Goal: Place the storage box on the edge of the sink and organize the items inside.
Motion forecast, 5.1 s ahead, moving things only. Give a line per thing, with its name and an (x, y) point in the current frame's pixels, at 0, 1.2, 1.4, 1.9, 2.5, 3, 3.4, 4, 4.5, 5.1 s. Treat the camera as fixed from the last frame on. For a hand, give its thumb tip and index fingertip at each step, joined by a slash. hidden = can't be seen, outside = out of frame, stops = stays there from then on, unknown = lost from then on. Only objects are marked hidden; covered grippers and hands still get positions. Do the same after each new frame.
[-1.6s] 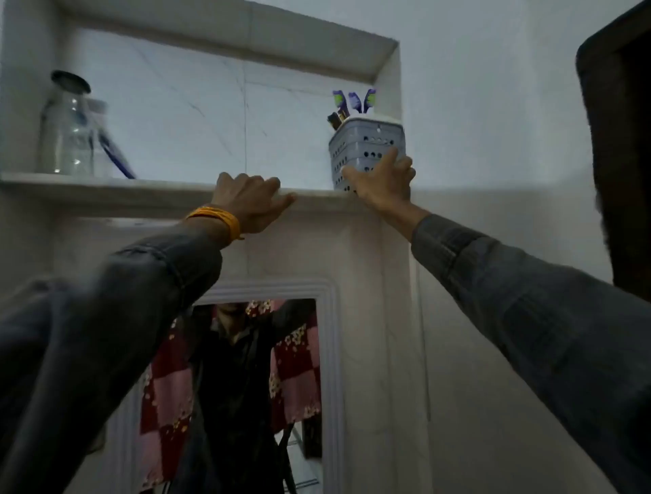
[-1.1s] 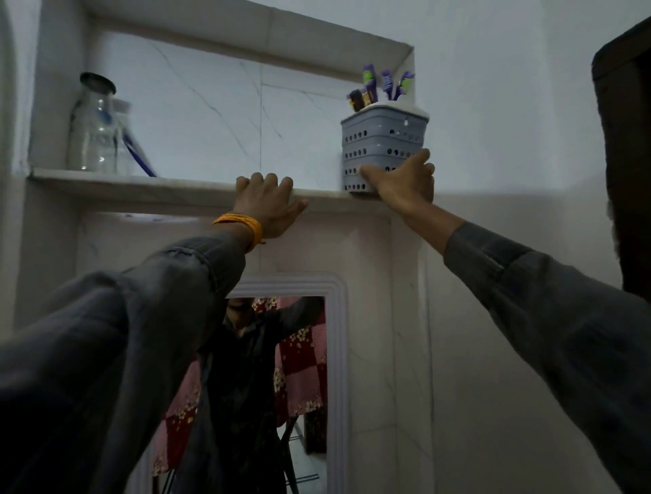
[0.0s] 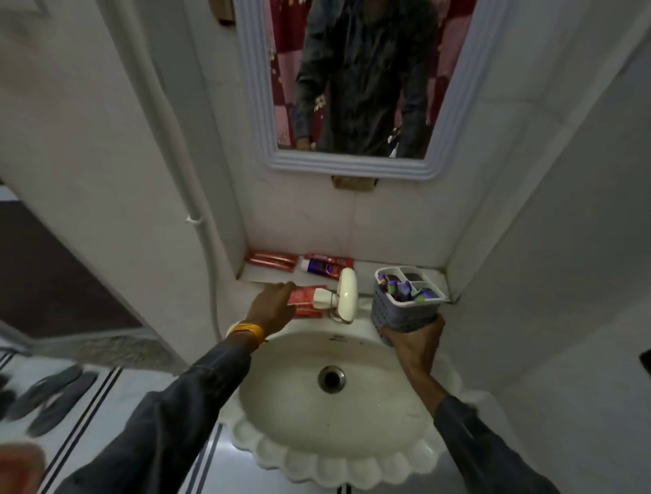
wide red toothpaste tube: (302, 296) (356, 226) (379, 248) (379, 283) stops
slim red tube: (308, 314) (308, 314) (308, 314) (308, 314) (280, 292) (370, 251) hidden hidden hidden hidden
red and blue Colgate tube: (322, 268) (322, 268) (322, 268) (322, 268) (322, 268) (322, 268) (322, 268) (338, 267) (347, 214) (402, 272)
left hand: (296, 310)/(294, 292) (364, 244)/(363, 240) (380, 261)/(378, 259) (372, 252)/(366, 269) (295, 296)/(289, 289) (374, 263)/(378, 258) (376, 270)/(377, 273) (334, 288)/(327, 273) (364, 232)/(356, 226) (407, 269)/(403, 267)
right hand: (377, 334)/(425, 319) (363, 330)/(412, 312) (362, 328)/(410, 312) (363, 332)/(405, 311) (364, 332)/(408, 308) (364, 333)/(406, 310) (363, 333)/(405, 310) (364, 335)/(406, 310) (363, 334)/(407, 312) (362, 327)/(407, 311)

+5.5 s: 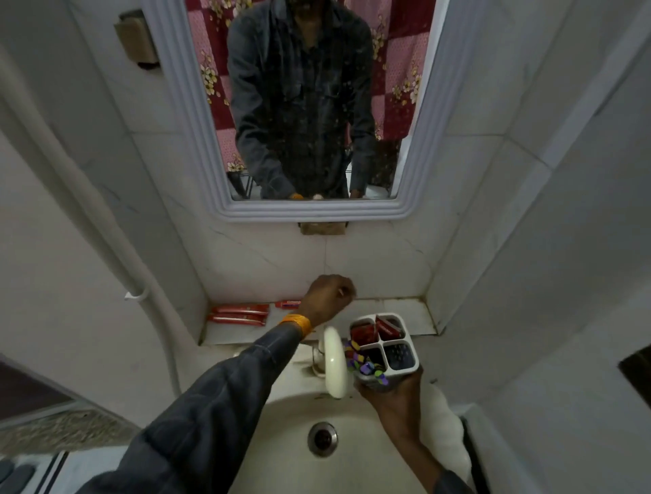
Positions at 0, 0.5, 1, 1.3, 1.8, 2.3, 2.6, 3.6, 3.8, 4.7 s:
gray perforated toothbrush storage box: (384, 349) (382, 350) (382, 350) (383, 350) (385, 354) (382, 349) (383, 350) (387, 364) (378, 354) (381, 350)
small red toothpaste tube: (290, 305) (308, 303) (309, 283) (366, 274) (383, 315) (380, 318) (380, 319) hidden hidden (389, 323)
long red tube: (237, 320) (237, 320) (237, 320) (237, 320) (237, 320) (244, 324) (270, 303) (403, 358) (389, 359) (396, 362)
long red tube: (240, 309) (240, 309) (240, 309) (240, 309) (240, 309) (240, 309) (240, 309) (240, 309) (240, 309) (280, 301)
left hand: (351, 298)/(353, 297) (304, 314)/(307, 303) (328, 287)/(321, 270) (388, 285)/(390, 275) (388, 311)/(393, 310) (243, 306)/(254, 316) (276, 326)/(268, 306) (398, 365)/(394, 359) (383, 340)/(383, 338) (287, 310)/(281, 306)
right hand: (352, 388)/(395, 354) (350, 387)/(391, 350) (349, 386)/(385, 359) (350, 387)/(394, 354) (351, 387)/(392, 351) (352, 390)/(385, 349) (349, 391)/(386, 352) (352, 379)/(387, 353) (343, 385)/(381, 351) (350, 388)/(390, 355)

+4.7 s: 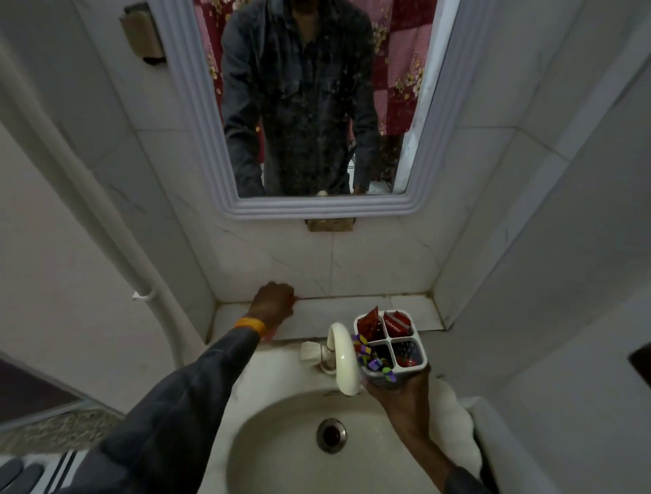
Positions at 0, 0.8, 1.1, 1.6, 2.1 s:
gray perforated toothbrush storage box: (390, 346) (396, 356) (394, 354) (411, 327) (424, 294)
wide red toothpaste tube: (368, 323) hidden hidden (387, 297) (408, 267)
red and blue Colgate tube: (397, 326) hidden hidden (415, 305) (430, 273)
small red toothpaste tube: (402, 320) hidden hidden (421, 299) (437, 267)
long red tube: (406, 359) (409, 359) (407, 358) (431, 333) (443, 293)
long red tube: (289, 299) (415, 352) (411, 352) (434, 328) (447, 286)
left hand: (294, 308)/(289, 304) (403, 337)/(404, 333) (403, 325)/(403, 326) (357, 280)/(355, 273) (370, 293)/(365, 266)
right hand: (359, 385)/(398, 351) (358, 377)/(401, 352) (355, 380)/(406, 353) (377, 356)/(429, 334) (395, 314)/(442, 300)

